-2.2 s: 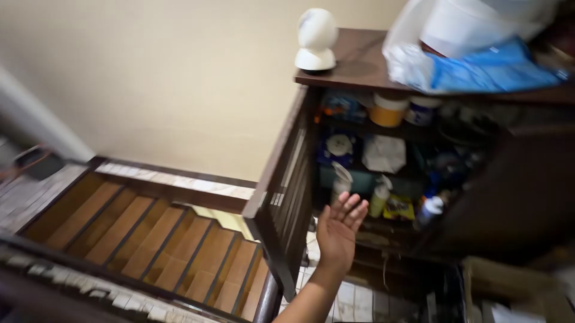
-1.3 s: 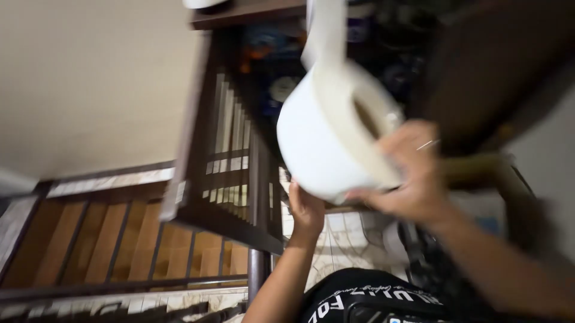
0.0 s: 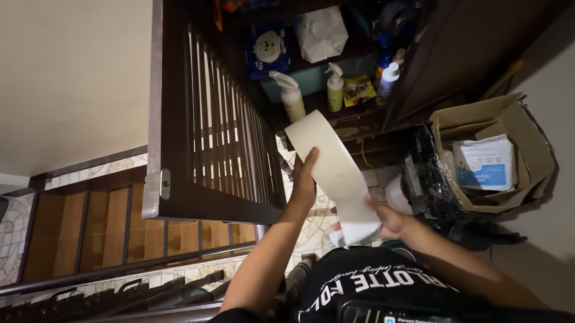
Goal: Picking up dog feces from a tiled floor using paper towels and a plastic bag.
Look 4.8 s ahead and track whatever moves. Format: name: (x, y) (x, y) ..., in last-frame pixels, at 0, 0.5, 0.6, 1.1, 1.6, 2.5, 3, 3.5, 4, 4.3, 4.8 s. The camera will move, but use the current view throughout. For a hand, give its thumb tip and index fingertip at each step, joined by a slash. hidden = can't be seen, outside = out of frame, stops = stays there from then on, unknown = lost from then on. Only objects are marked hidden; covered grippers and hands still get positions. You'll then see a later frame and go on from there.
large white paper towel roll: (322, 153) (344, 194) (340, 188) (316, 131) (315, 136) (312, 127) (327, 116) (311, 119) (296, 114) (280, 102) (373, 177)
crumpled wad of white paper towel: hidden hidden hidden hidden hidden hidden hidden hidden hidden (380, 203) (382, 131)
left hand: (313, 150)/(317, 141) (329, 178)/(337, 170) (326, 177)/(335, 167) (300, 132)/(309, 119) (302, 128)/(310, 122) (295, 125)/(311, 116) (272, 105)/(307, 85) (272, 111)/(297, 91) (268, 107)/(287, 95) (251, 99)/(264, 90) (361, 142)/(355, 112)
right hand: (367, 195)/(339, 195) (370, 129)/(362, 123) (365, 142)/(359, 138) (351, 194)/(348, 181) (392, 163)/(379, 164) (497, 113)/(541, 97) (408, 128)/(368, 115) (354, 165)/(346, 157) (382, 175)/(374, 175) (385, 178)/(383, 184) (401, 116)/(395, 101)

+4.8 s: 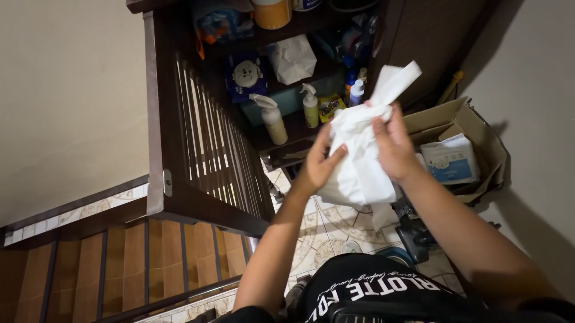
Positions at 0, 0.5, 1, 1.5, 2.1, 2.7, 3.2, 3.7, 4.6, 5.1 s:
large white paper towel roll: (359, 175) (355, 157) (368, 134) (456, 99) (431, 141) (436, 148) stops
crumpled wad of white paper towel: (361, 135) (346, 154) (356, 170) (352, 162) (329, 170) (314, 164) (316, 152) (357, 149) (340, 152) (322, 156)
left hand: (344, 146)/(335, 121) (346, 159)/(343, 140) (350, 168)/(359, 150) (341, 160)/(341, 145) (327, 172)/(325, 163) (308, 161)/(308, 154) (309, 154)/(316, 146) (310, 159)/(314, 161) (338, 161)/(319, 147) (323, 167)/(318, 160)
right hand: (375, 119)/(368, 107) (362, 154)/(354, 143) (400, 131)/(371, 142) (460, 112)/(477, 111) (432, 142)/(457, 133) (442, 135)/(456, 136) (375, 151)/(364, 147) (357, 161)/(349, 150) (352, 158)/(352, 141) (321, 161)/(325, 144)

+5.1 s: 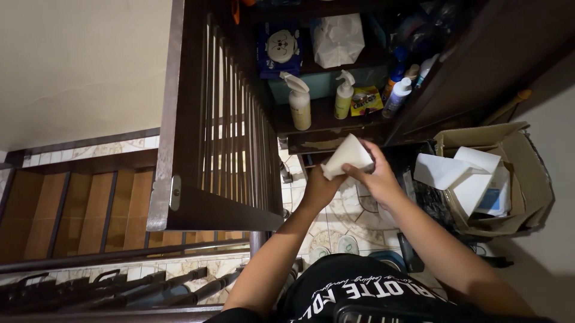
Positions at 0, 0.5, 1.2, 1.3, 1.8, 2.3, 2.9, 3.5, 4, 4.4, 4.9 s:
crumpled wad of white paper towel: (348, 158) (318, 161) (295, 182) (299, 182) (342, 163) (367, 160) (367, 159) (368, 158) (363, 155) (352, 154) (318, 157)
pale spray bottle with large white trigger head: (299, 101) (299, 101) (311, 120) (324, 127) (395, 198) (411, 211) (410, 205) (408, 208) (403, 217) (400, 208) (374, 167)
left hand: (345, 171)/(342, 160) (310, 159)/(313, 151) (286, 181)/(280, 160) (287, 180)/(284, 159) (325, 151)/(336, 136) (347, 144)/(365, 132) (350, 146)/(368, 133) (354, 148)/(373, 133) (346, 144)/(366, 129) (336, 143)/(354, 127) (299, 147)/(311, 130)
right hand: (346, 166)/(354, 146) (330, 134)/(331, 124) (309, 111)/(315, 102) (323, 112)/(329, 100) (375, 187)/(375, 174) (391, 181)/(398, 174) (393, 175)/(394, 173) (389, 179)/(392, 174) (378, 187)/(381, 184) (379, 175)/(382, 171) (359, 150)/(369, 134)

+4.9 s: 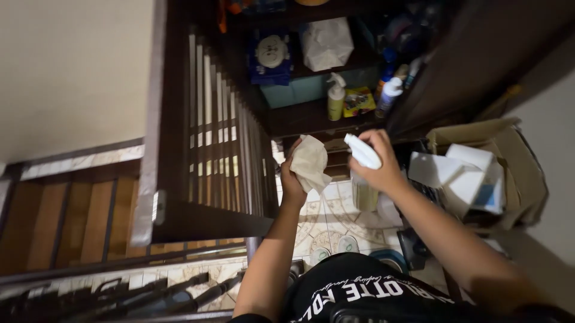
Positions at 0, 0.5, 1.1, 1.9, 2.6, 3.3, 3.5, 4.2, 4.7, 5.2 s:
crumpled wad of white paper towel: (310, 164) (285, 185) (288, 187) (302, 86) (288, 77) (307, 98) (312, 109) (328, 130) (331, 167) (320, 177)
pale spray bottle with large white trigger head: (364, 174) (308, 100) (298, 107) (299, 104) stops
clear plastic bag: hidden hidden hidden outside outside outside outside (303, 45) (328, 112) (338, 144)
left hand: (291, 155)/(302, 138) (263, 181)/(272, 161) (264, 183)/(274, 160) (265, 83)/(283, 35) (247, 75)/(264, 24) (271, 93)/(288, 55) (279, 104)/(296, 66) (304, 121)/(324, 88) (315, 161)/(332, 141) (306, 174)/(318, 149)
right hand: (349, 158)/(358, 141) (300, 99)/(307, 84) (303, 103)/(306, 85) outside outside outside (328, 41)/(330, 26) (331, 120)/(333, 96) (339, 104)/(323, 112) (335, 142)/(331, 137)

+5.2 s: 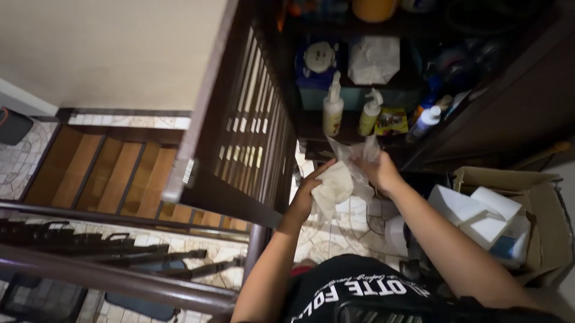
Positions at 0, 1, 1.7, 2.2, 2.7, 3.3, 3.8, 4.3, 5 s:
crumpled wad of white paper towel: (332, 188) (235, 284) outside outside outside outside outside outside outside
clear plastic bag: (357, 161) (281, 232) (144, 280) (199, 205) (203, 242) outside outside outside outside
left hand: (319, 182)/(336, 162) (196, 293)/(226, 241) outside outside outside outside outside outside outside
right hand: (354, 159)/(352, 153) (302, 235)/(289, 230) (164, 245)/(167, 240) (216, 175)/(216, 173) (171, 224)/(172, 219) outside outside outside outside

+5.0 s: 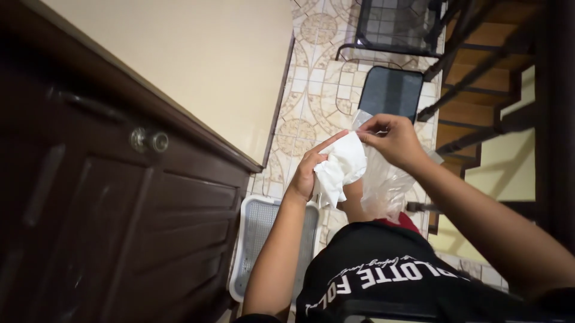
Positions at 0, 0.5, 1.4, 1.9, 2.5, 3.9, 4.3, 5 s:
crumpled wad of white paper towel: (341, 168) (313, 66) outside outside outside outside outside outside
clear plastic bag: (388, 175) (337, 74) outside outside outside (424, 14) (440, 36) (413, 13)
left hand: (323, 155)/(346, 132) (301, 53)/(313, 57) outside outside outside outside outside outside
right hand: (358, 136)/(362, 134) (336, 32)/(331, 30) outside outside/(406, 0) outside (431, 37)/(432, 42) outside (422, 8)/(425, 10)

